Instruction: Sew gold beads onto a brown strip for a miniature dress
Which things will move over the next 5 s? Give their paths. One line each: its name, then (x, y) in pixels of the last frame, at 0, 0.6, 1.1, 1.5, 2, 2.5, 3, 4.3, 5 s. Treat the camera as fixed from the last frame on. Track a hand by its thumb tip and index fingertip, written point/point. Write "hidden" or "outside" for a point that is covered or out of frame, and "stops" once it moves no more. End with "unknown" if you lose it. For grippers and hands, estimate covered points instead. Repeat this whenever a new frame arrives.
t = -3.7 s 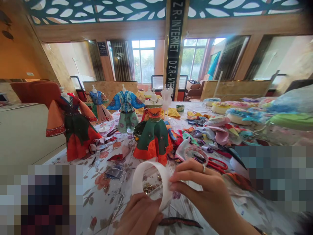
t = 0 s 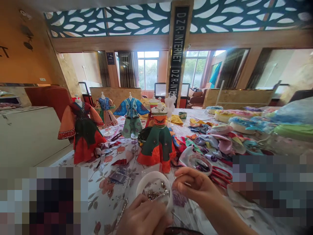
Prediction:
white tape roll: (154, 191) (161, 183) (183, 164) stops
left hand: (162, 209)/(163, 225) (161, 208)/(167, 215) (150, 196)/(161, 193) (147, 196)/(152, 200) (146, 201)/(156, 201) (146, 208)/(154, 193) (143, 211)/(155, 196) (150, 191)/(154, 203) (141, 203)/(152, 202)
right hand: (175, 183)/(174, 177) (175, 201)/(167, 201) (201, 160)/(191, 170) (184, 164)/(181, 171) (165, 199)/(158, 193) (163, 205)/(161, 204) (164, 206)/(158, 201) (165, 211)/(160, 208) (163, 210)/(163, 211)

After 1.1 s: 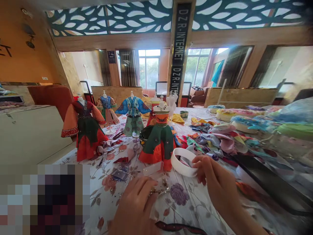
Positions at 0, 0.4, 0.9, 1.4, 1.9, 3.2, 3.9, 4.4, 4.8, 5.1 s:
left hand: (152, 193)/(162, 190) (148, 193)/(153, 197) (148, 198)/(157, 198) (148, 205)/(155, 190) (145, 207)/(156, 193) (152, 188)/(156, 200) (143, 200)/(154, 199) (142, 201)/(154, 201) (151, 190)/(157, 198) (159, 186)/(156, 201)
right hand: (202, 158)/(193, 168) (186, 162)/(182, 169) (166, 196)/(159, 190) (165, 202)/(163, 201) (165, 203)/(160, 198) (166, 208)/(161, 205) (165, 207)/(164, 208) (164, 206)/(162, 205) (167, 198)/(161, 202) (167, 194)/(165, 201)

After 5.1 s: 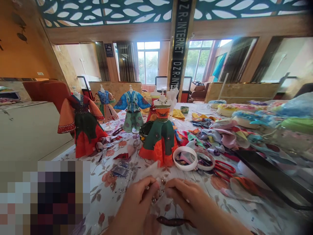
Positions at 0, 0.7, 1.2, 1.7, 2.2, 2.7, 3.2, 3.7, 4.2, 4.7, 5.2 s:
small gold bead: hidden (162, 190) (164, 192) (165, 191) (165, 192) (165, 190) (173, 188) (173, 193) (170, 200) (169, 200) (168, 198)
left hand: (160, 182)/(157, 198) (163, 186)/(168, 210) (164, 187)/(155, 224) (167, 189)/(162, 222) (166, 189)/(169, 218) (165, 185)/(178, 204) (159, 182)/(180, 202) (170, 203)/(174, 199) (166, 205)/(173, 209) (167, 201)/(169, 210) (170, 195)/(165, 203)
right hand: (168, 190)/(166, 197) (165, 184)/(162, 192) (166, 189)/(158, 192) (165, 189)/(159, 191) (164, 190)/(158, 193) (164, 186)/(160, 197) (172, 186)/(165, 187) (173, 193)/(163, 186) (170, 203)/(159, 193) (167, 202)/(159, 194) (171, 184)/(164, 185)

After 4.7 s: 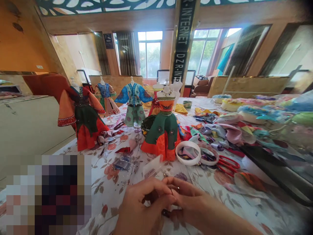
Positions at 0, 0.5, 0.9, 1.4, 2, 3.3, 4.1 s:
brown fabric strip: (167, 213) (167, 213) (167, 213) (167, 213) (167, 213) (186, 206) (173, 202)
small gold bead: (173, 194) (171, 192) (171, 189) (175, 188) (174, 186) (176, 191) (176, 194)
left hand: (170, 195)/(172, 204) (173, 189)/(168, 197) (173, 191)/(171, 198) (161, 172)/(174, 193) (162, 175)/(174, 193) (191, 233)/(183, 209) (180, 225)/(178, 205)
right hand: (171, 197)/(162, 188) (175, 178)/(166, 179) (174, 182)/(175, 189) (177, 181)/(175, 186) (183, 186)/(175, 190) (176, 190)/(178, 195) (177, 197)/(178, 201)

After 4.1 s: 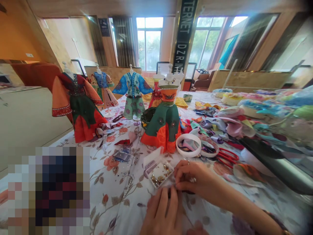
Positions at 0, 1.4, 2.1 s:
small gold bead: (176, 184) (175, 192) (175, 191)
left hand: (180, 213)/(178, 194) (185, 223)/(179, 205) (180, 223)/(179, 207)
right hand: (177, 187)/(178, 190) (177, 192)/(176, 196) (177, 194)/(177, 191)

